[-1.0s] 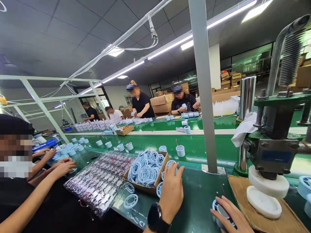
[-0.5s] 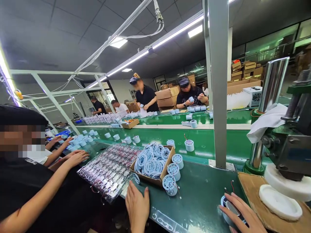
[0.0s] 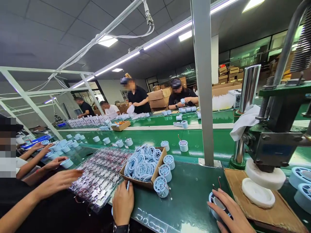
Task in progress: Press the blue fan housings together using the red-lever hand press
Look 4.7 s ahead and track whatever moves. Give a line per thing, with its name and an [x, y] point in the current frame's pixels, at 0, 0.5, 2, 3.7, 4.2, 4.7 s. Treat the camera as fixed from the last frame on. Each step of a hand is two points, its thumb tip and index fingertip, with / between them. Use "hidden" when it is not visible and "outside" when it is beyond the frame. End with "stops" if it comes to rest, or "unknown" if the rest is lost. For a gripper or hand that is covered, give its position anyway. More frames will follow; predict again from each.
blue fan housing: [218, 205] [216, 203] [223, 224] [222, 222] [225, 223] [215, 185]
blue plastic ring cover: [128, 186] [123, 178] [228, 218] [229, 217] [230, 217] [229, 185]
left hand: [129, 183]/[129, 183] [126, 170]/[130, 168] outside/[219, 194] [218, 230]/[219, 200] [225, 228]/[219, 200] [231, 195]/[219, 174]
right hand: [220, 217]/[207, 204] [220, 214]/[207, 202] outside/[226, 200] unknown

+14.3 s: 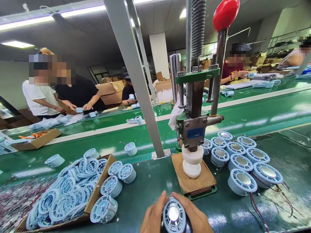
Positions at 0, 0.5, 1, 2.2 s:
red-knobbed press lever: [220, 55] [220, 55] [220, 55] [210, 75]
blue fan housing: [174, 216] [174, 215] hidden [187, 168]
blue fan housing: [131, 149] [131, 149] [131, 149] [141, 149]
right hand: [176, 226]/[172, 197] [181, 219]/[177, 187] [224, 117]/[213, 90] [209, 4]/[193, 28]

